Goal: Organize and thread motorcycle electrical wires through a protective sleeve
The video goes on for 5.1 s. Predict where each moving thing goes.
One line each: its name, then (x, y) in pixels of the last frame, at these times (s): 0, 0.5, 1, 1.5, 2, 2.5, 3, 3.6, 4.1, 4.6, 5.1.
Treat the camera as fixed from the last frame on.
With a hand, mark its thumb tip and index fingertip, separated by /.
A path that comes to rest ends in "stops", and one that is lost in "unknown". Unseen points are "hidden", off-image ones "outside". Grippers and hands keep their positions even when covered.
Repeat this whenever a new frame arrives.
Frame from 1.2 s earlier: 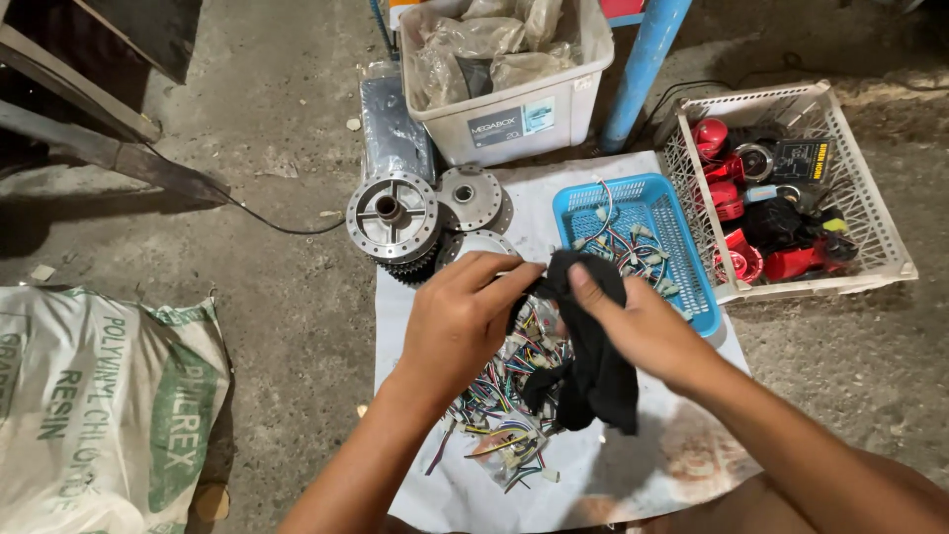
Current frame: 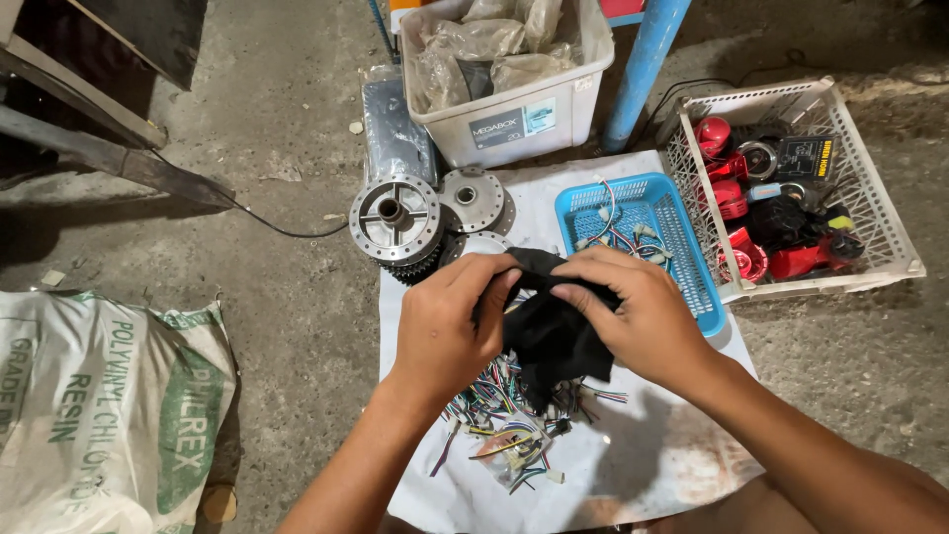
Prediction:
black cloth: (552, 329) (524, 350) (541, 352) (546, 362) (546, 376) (545, 375) (551, 374) (582, 377) (648, 368) (621, 350) (601, 366)
left hand: (512, 271)/(520, 269) (529, 292)/(542, 301) (539, 300)/(531, 305) (532, 308)/(527, 315) (546, 290)/(529, 300) (554, 283)/(535, 296) (553, 269)/(536, 288) (530, 260)/(532, 270) (535, 336)/(518, 340) (534, 352)/(530, 339) (524, 360)/(520, 354)
right hand: (563, 288)/(549, 282) (553, 315)/(538, 305) (553, 314)/(535, 306) (541, 315)/(547, 315) (545, 328)/(557, 338) (561, 328)/(560, 324) (568, 325)/(564, 315) (554, 337)/(561, 298) (646, 373)/(657, 357) (611, 341)/(595, 335) (595, 356)/(584, 348)

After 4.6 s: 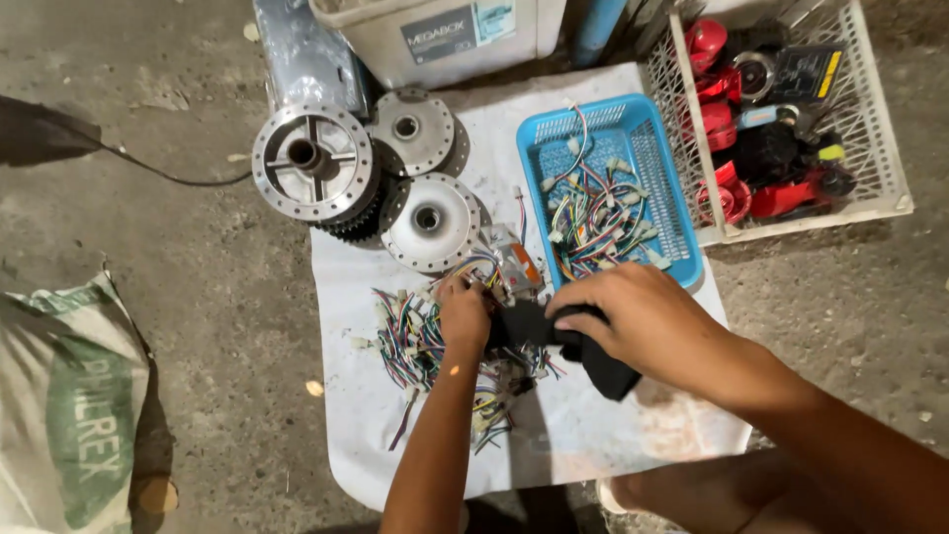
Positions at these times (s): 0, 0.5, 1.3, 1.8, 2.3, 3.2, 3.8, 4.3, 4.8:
black cloth: (581, 338) (558, 356) (599, 409) (638, 402) (615, 422) (612, 377) (649, 315) (584, 399) (595, 374)
white plug connector with colored wires: hidden hidden (500, 335) (511, 399) (514, 365) (535, 355) (509, 372) (547, 361) (571, 322)
left hand: (487, 305)/(482, 290) (476, 316)/(471, 310) (490, 356)/(492, 300) (510, 416)/(520, 334) (512, 450)/(521, 372) (528, 405)/(523, 383) (532, 414)/(533, 384) (559, 444)/(546, 398) (559, 424)/(555, 376)
right hand: (570, 328)/(551, 319) (551, 345)/(537, 333) (544, 338)/(530, 298) (674, 281)/(688, 366) (573, 344)/(540, 309) (585, 302)/(573, 274) (682, 215)/(652, 226) (573, 324)/(564, 283) (619, 285)/(612, 294)

